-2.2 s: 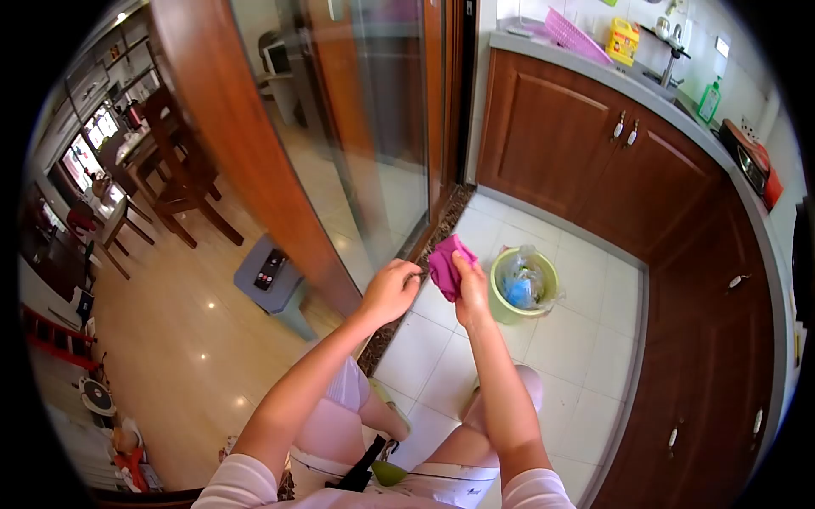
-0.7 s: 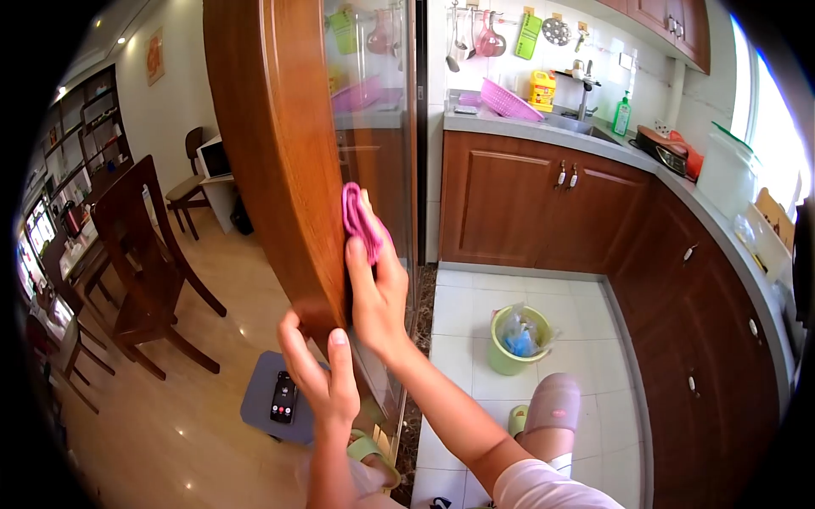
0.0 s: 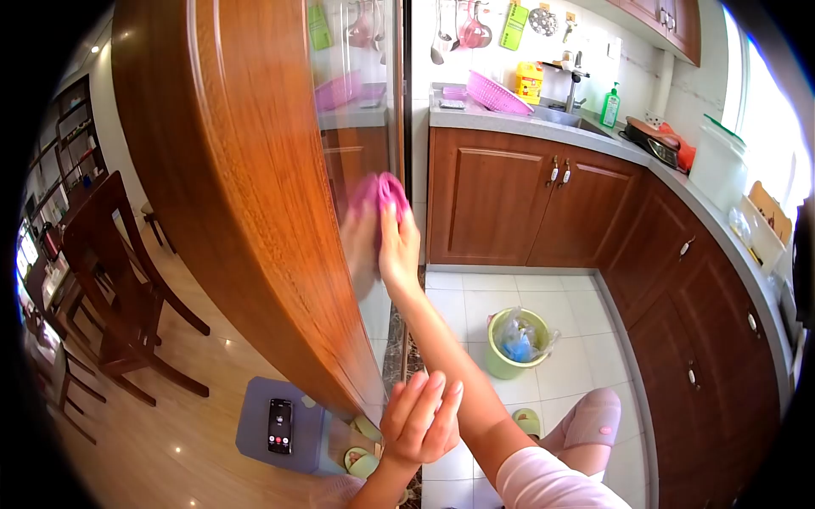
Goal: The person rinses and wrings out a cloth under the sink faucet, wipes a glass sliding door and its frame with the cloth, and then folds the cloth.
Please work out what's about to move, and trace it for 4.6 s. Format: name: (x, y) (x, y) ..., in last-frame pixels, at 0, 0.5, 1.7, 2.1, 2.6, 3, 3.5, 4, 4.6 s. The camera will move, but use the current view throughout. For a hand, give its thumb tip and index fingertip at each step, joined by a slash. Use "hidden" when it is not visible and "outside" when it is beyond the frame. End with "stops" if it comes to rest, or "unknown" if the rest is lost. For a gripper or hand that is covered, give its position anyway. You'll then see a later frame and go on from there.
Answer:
pink cloth: (392, 195) (366, 164) (397, 252) (401, 230) (398, 170) (390, 238) (372, 224) (371, 237) (376, 272)
left hand: (436, 405)/(451, 385) (430, 387)/(419, 362) (431, 336)/(423, 317) (432, 335)/(425, 318) (429, 334)/(424, 316) (428, 340)/(419, 319) (430, 345)/(419, 325) (431, 346)/(424, 331) (435, 361)/(436, 348)
right hand: (389, 209)/(386, 192) (362, 179)/(369, 144) (395, 266)/(397, 249) (400, 234)/(402, 220) (399, 187)/(400, 169) (391, 256)/(394, 229) (382, 240)/(379, 208) (380, 250)/(374, 221) (381, 280)/(365, 266)

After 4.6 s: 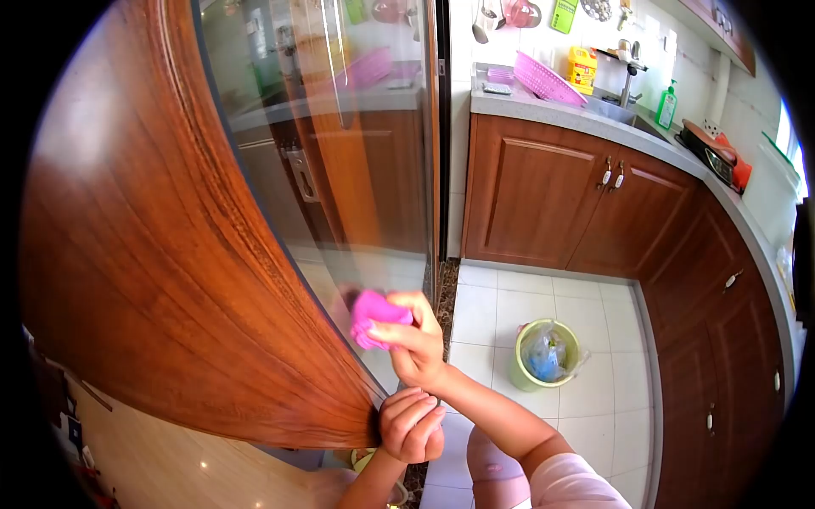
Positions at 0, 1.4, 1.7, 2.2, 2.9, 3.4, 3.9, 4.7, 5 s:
pink cloth: (377, 317) (402, 380) (397, 342) (407, 400) (402, 407) (412, 416) (392, 396) (421, 377) (386, 378)
left hand: (436, 420)/(440, 407) (435, 432)/(441, 422) (439, 464)/(443, 461) (403, 479)/(403, 465) (402, 486)/(395, 462) (433, 457)/(429, 449) (436, 442)/(436, 433) (439, 429)/(436, 415) (439, 423)/(439, 410)
right hand: (385, 322)/(361, 314) (397, 385)/(396, 387) (393, 367)/(391, 346) (405, 415)/(406, 397) (398, 427)/(404, 407) (409, 426)/(412, 413) (394, 414)/(392, 394) (414, 390)/(411, 372) (381, 401)/(387, 372)

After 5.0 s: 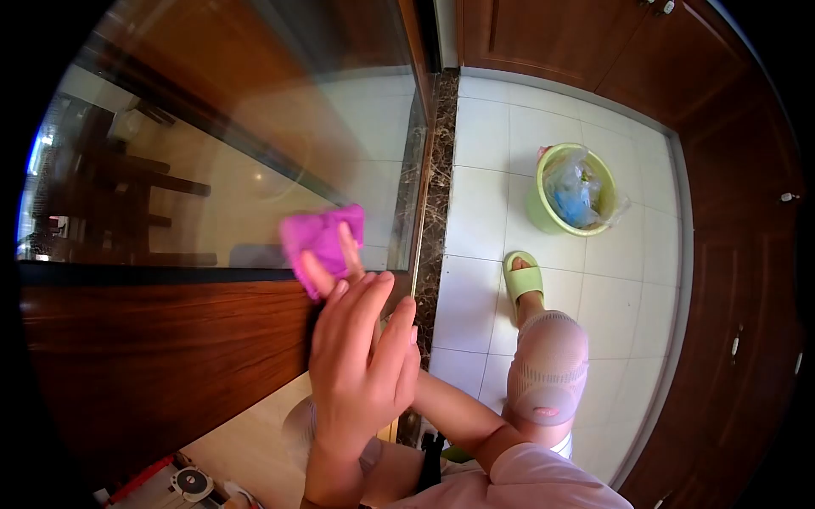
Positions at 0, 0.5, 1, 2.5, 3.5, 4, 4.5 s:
pink cloth: (323, 243) (365, 210) (404, 204) (404, 149) (400, 158) (398, 162) (352, 215)
left hand: (405, 330)/(404, 304) (386, 327)/(384, 303) (384, 318)/(374, 285) (427, 236)/(382, 169) (411, 241)/(354, 165) (431, 235)/(388, 157) (461, 272)/(425, 201)
right hand: (320, 283)/(322, 234) (349, 255)/(357, 207) (395, 204)/(397, 184) (395, 170)/(387, 156) unknown

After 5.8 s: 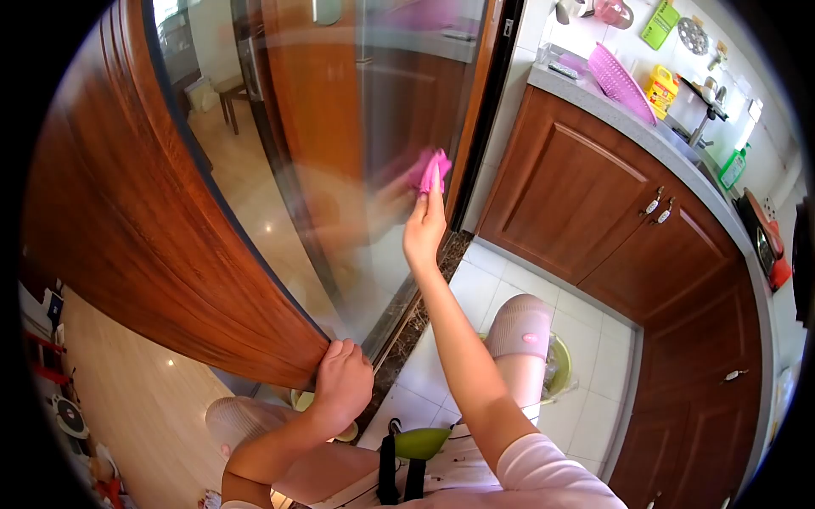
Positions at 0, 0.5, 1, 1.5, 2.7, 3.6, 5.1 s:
pink cloth: (436, 171) (371, 176) (432, 222) (460, 157) (482, 102) (462, 204) (469, 177)
left hand: (361, 374)/(357, 372) (405, 348)/(407, 332) (412, 309)/(412, 277) (418, 301)/(414, 266) (418, 301)/(415, 272) stops
right hand: (420, 204)/(432, 170) (383, 210)/(377, 162) (421, 237)/(434, 210) (449, 170)/(460, 147) (477, 124)/(482, 105) (460, 209)/(461, 202) (460, 187)/(469, 175)

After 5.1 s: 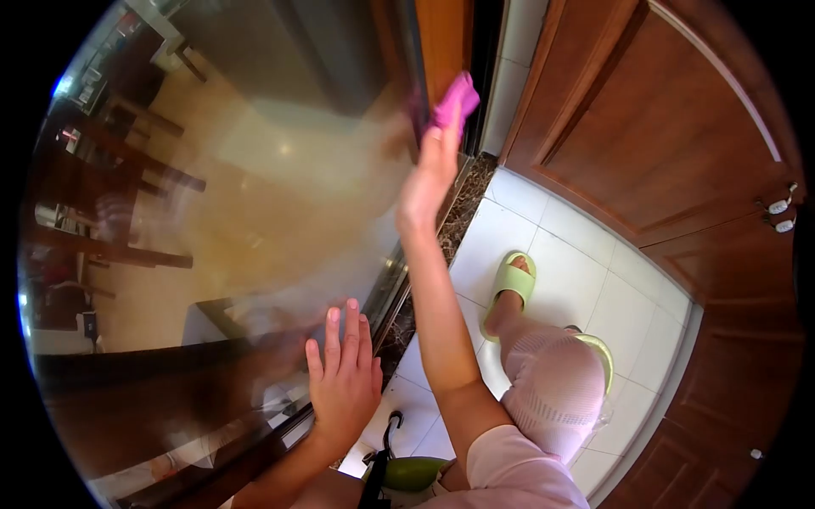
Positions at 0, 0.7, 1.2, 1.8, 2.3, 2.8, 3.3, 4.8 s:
pink cloth: (456, 103) (447, 193) (449, 135) (419, 107) (418, 202) (417, 248) (438, 142) (435, 212)
left hand: (371, 363)/(359, 322) (376, 355)/(364, 316) (385, 342)/(371, 303) (402, 328)/(388, 287) (398, 366)/(380, 328) (374, 392)/(361, 357) (390, 372)/(383, 335) (394, 363)/(387, 324)
right hand: (435, 130)/(457, 96) (434, 195)/(445, 177) (436, 160)/(449, 131) (406, 163)/(417, 115) unknown

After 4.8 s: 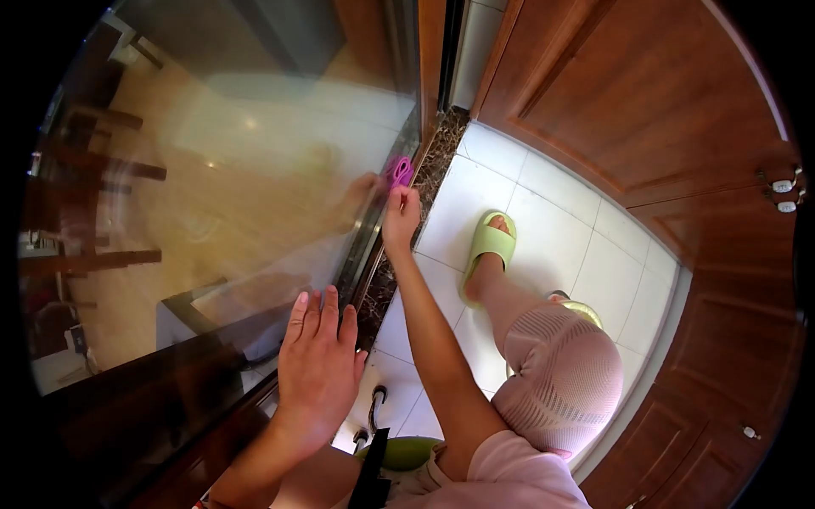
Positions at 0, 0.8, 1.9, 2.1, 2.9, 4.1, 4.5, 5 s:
pink cloth: (400, 173) (380, 212) (370, 252) (354, 294) (305, 300) (354, 301) (282, 360) (223, 448)
left hand: (360, 353)/(347, 310) (359, 353)/(348, 309) (346, 398)/(333, 364) (344, 405)/(331, 372) (319, 451)/(300, 442) (314, 458)/(299, 451) (317, 470)/(307, 466) (333, 485)/(317, 448)
right hand: (394, 191)/(392, 194) (375, 222)/(377, 224) (360, 268)/(370, 253) (341, 309)/(349, 292) (289, 352)/(297, 312) (342, 318)/(348, 304) (270, 382)/(272, 359) (278, 483)/(219, 429)

